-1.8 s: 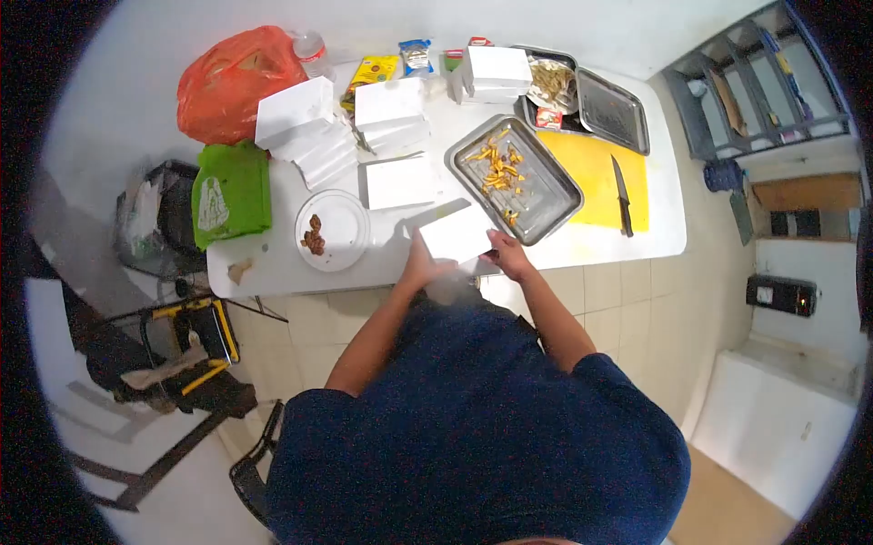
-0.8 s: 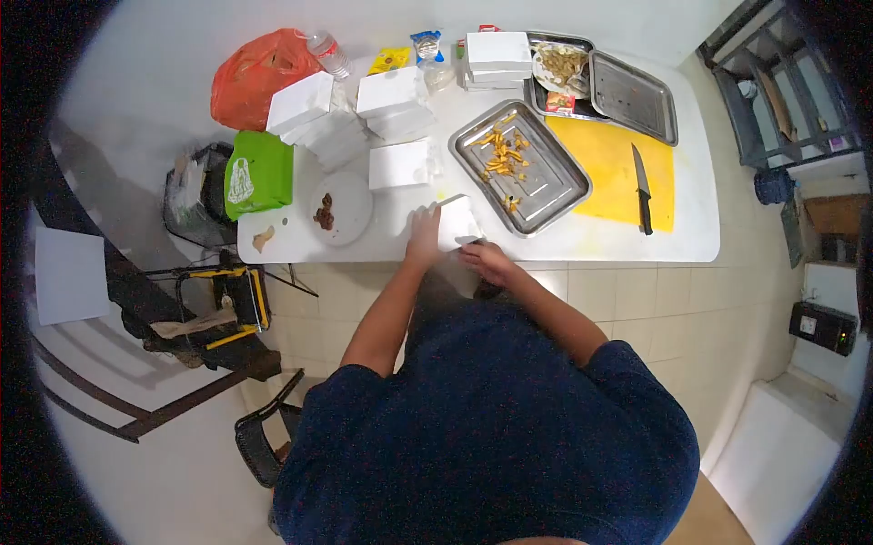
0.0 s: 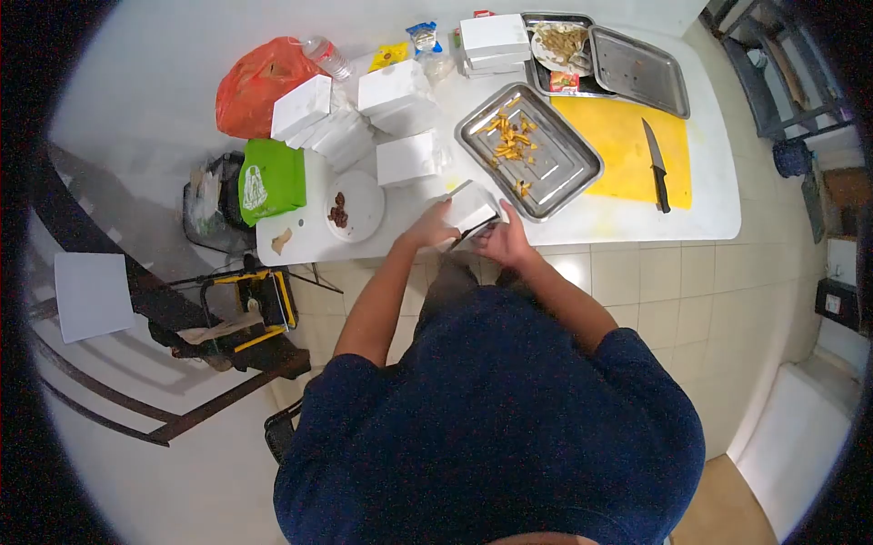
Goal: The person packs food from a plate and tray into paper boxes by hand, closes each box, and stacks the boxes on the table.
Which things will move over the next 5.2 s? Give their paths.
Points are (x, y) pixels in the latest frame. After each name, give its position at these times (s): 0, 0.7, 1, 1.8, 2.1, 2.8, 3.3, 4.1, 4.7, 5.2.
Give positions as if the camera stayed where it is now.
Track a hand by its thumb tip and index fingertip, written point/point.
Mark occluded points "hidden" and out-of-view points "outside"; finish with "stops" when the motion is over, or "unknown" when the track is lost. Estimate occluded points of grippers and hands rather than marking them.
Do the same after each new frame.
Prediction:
white paper food box: (471, 213) (455, 206) (451, 201) (443, 204) (433, 202) (427, 207) (410, 209) (413, 195) (405, 193) (406, 194)
left hand: (460, 236)/(449, 199) (428, 187)/(431, 196) (402, 173)/(406, 184) (435, 247)/(432, 239) (426, 243)/(421, 234) (415, 248)/(412, 238) (398, 247)/(396, 238) (393, 242)/(397, 242) (393, 245)/(391, 240) (390, 246)/(387, 243)
right hand: (500, 202)/(474, 219) (486, 223)/(483, 226) (486, 222)/(481, 227) (483, 227)/(493, 215) (469, 237)/(475, 219) (456, 254)/(466, 227) (430, 262)/(445, 234) (345, 227)/(349, 222) (338, 204)/(347, 200) (328, 205)/(332, 199)

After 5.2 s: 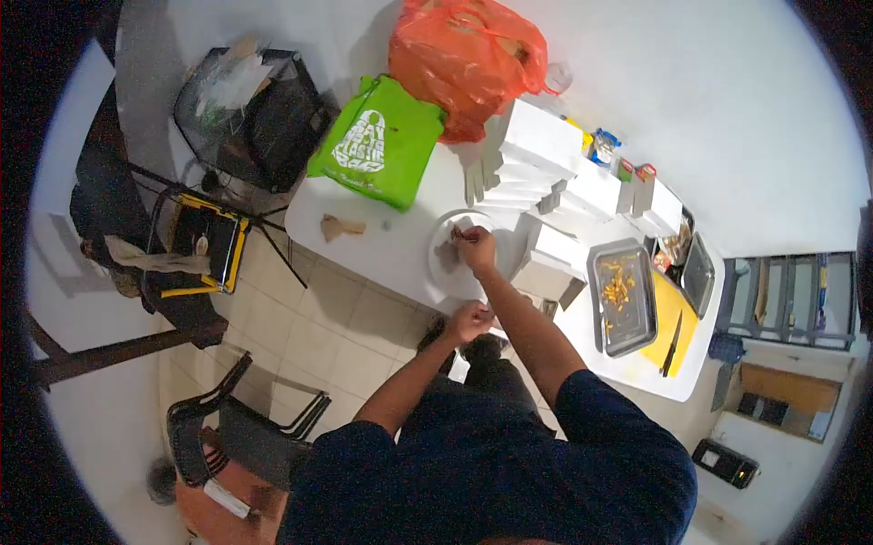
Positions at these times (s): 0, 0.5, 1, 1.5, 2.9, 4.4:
white paper food box: (540, 286) (531, 296) (540, 301) (550, 310) (557, 329) (545, 324)
piece of fried chicken: (458, 234) (515, 311) hidden hidden hidden hidden
left hand: (491, 322)/(485, 315) (489, 319)/(486, 310) (506, 305)/(504, 283) (532, 291)/(536, 276) (542, 327)/(536, 305) (522, 329)/(508, 312)
right hand: (455, 241)/(463, 238) (510, 317)/(516, 315) (562, 318)/(575, 312) (576, 309)/(585, 295) (573, 349)/(581, 338) (559, 351)/(564, 350)

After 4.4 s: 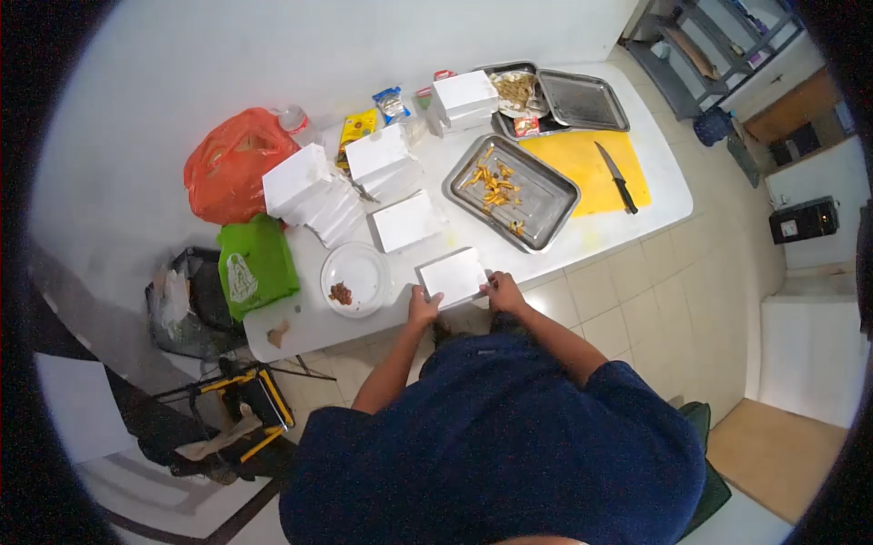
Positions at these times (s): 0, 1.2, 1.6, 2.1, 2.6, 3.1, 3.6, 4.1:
white paper food box: (453, 277) (466, 274) (461, 271) (431, 197) (476, 140) (463, 80) stops
white paper food box: (465, 94) (465, 94) (465, 94) (465, 94) (465, 94) (465, 94) (464, 105) (470, 112)
left hand: (441, 295)/(424, 291) (458, 299)/(452, 294) (445, 294)/(441, 280) (419, 228)/(406, 206) (449, 146)/(429, 146) (449, 100)/(419, 106) (447, 78)/(433, 87) (458, 90)/(447, 88)
right hand: (481, 288)/(490, 281) (495, 283)/(499, 278) (489, 279)/(493, 273) (458, 202)/(462, 201) (480, 147)/(481, 152) (476, 97)/(477, 115) (488, 73)/(492, 85) (488, 88)/(493, 93)

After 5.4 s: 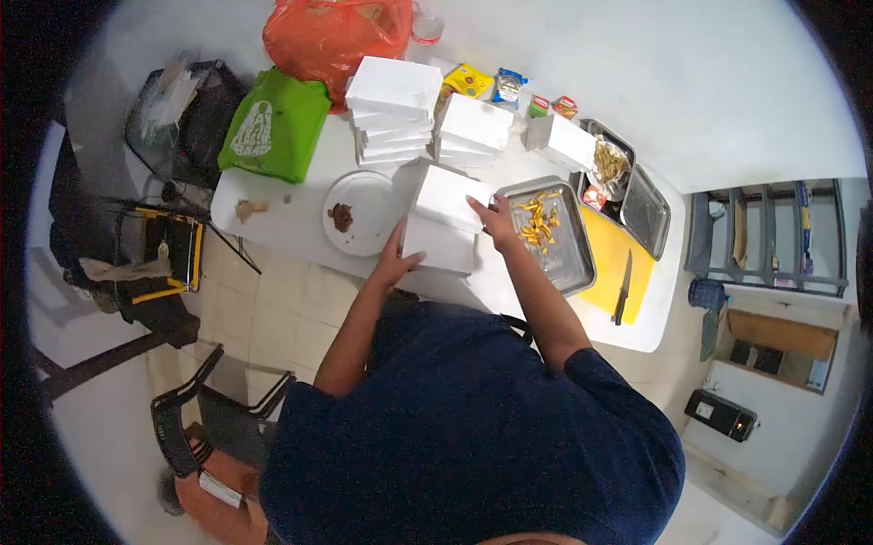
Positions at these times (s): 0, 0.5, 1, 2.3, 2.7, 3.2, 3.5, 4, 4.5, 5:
white paper food box: (438, 245) (421, 255) (453, 268) (495, 274) (500, 275) (483, 274) stops
left hand: (423, 256)/(406, 218) (408, 273)/(388, 231) (437, 284)/(421, 238) (467, 298)/(489, 256) (475, 293)/(486, 250) (465, 269)/(463, 262) (463, 254)/(455, 256) (479, 254)/(460, 252) (461, 254)/(447, 229) (445, 289)/(432, 263)
right hand: (470, 201)/(490, 198) (474, 222)/(506, 209) (471, 281)/(470, 283) (513, 284)/(488, 288) (519, 286)/(494, 287) (497, 288)/(486, 294) (494, 287)/(484, 294) (485, 295)/(484, 296) (489, 302)/(496, 298) (504, 275)/(518, 259)

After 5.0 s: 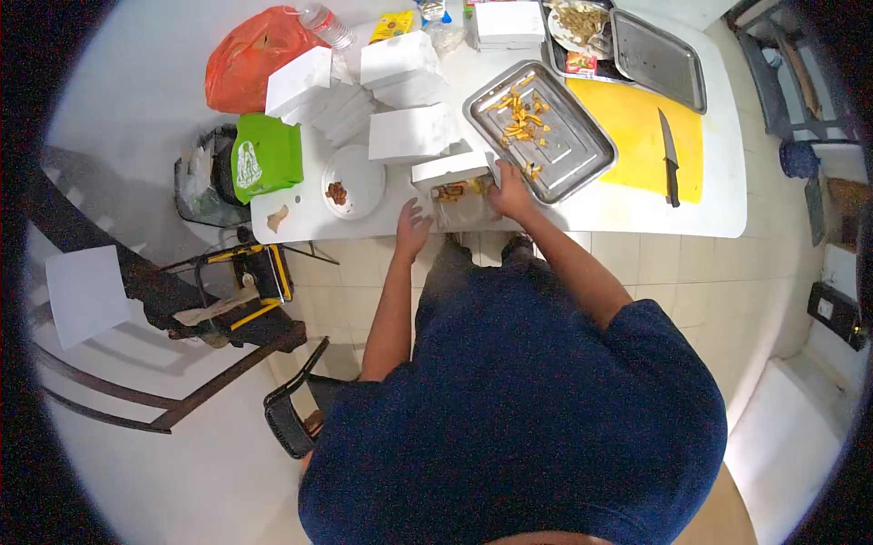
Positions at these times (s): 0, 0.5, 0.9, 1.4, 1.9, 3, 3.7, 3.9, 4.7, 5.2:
white paper food box: (457, 192) (445, 198) (430, 197) (428, 200) (407, 190) (409, 189) (419, 188) (438, 193) (432, 194) (429, 211)
piece of fried chicken: (336, 192) (336, 192) (336, 192) (336, 192) (336, 192) (329, 194) (382, 199) (414, 202) (430, 215) hidden
left hand: (433, 220)/(416, 199) (418, 192)/(417, 186) (404, 187)/(403, 186) (401, 223)/(396, 219) (384, 219)/(387, 209) (387, 220)/(394, 208) (398, 222)/(392, 205) (414, 219)/(408, 199) (406, 188)/(397, 161) (403, 227)/(408, 206)
right hand: (489, 184)/(500, 162) (471, 185)/(472, 182) (452, 199)/(456, 189) (462, 208)/(466, 205) (358, 219)/(357, 214) (331, 201)/(341, 193) (391, 212)/(398, 205) (428, 217)/(434, 210) (465, 188)/(480, 164) (459, 230)/(465, 203)

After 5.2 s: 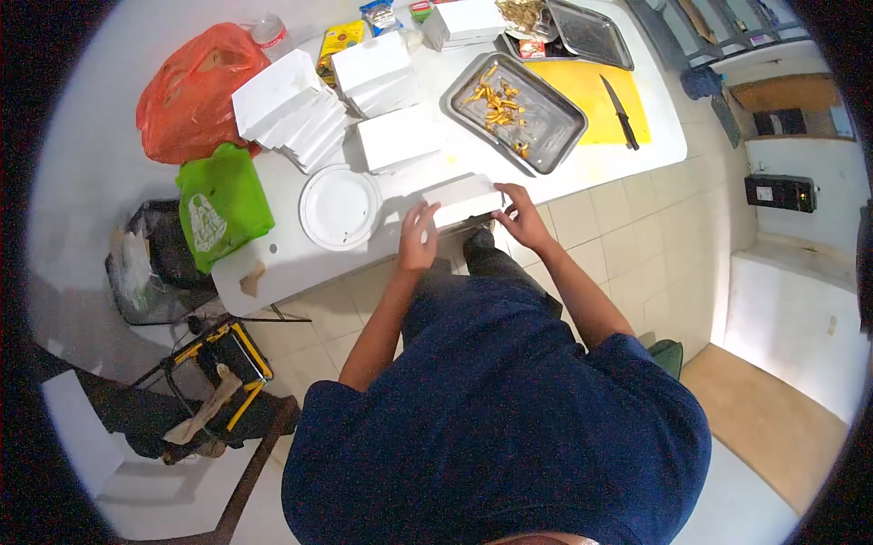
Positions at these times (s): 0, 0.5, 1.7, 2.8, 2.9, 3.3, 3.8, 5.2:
white paper food box: (461, 203) (456, 206) (420, 214) (394, 118) (396, 119) (466, 75) (486, 6) (499, 92)
white paper food box: (467, 20) (467, 20) (467, 20) (467, 20) (467, 20) (467, 20) hidden (481, 78)
left hand: (434, 230)/(437, 205) (442, 243)/(442, 228) (408, 249)/(385, 219) (387, 139)/(364, 124) (388, 135)/(361, 120) (468, 103)/(441, 78) (484, 27)/(457, 8) (474, 84)/(446, 73)
right hand: (497, 213)/(497, 185) (495, 227)/(494, 204) (459, 227)/(463, 216) (427, 127)/(438, 122) (427, 124)/(438, 118) (494, 83)/(496, 79) (508, 14)/(511, 10) (533, 96)/(518, 74)

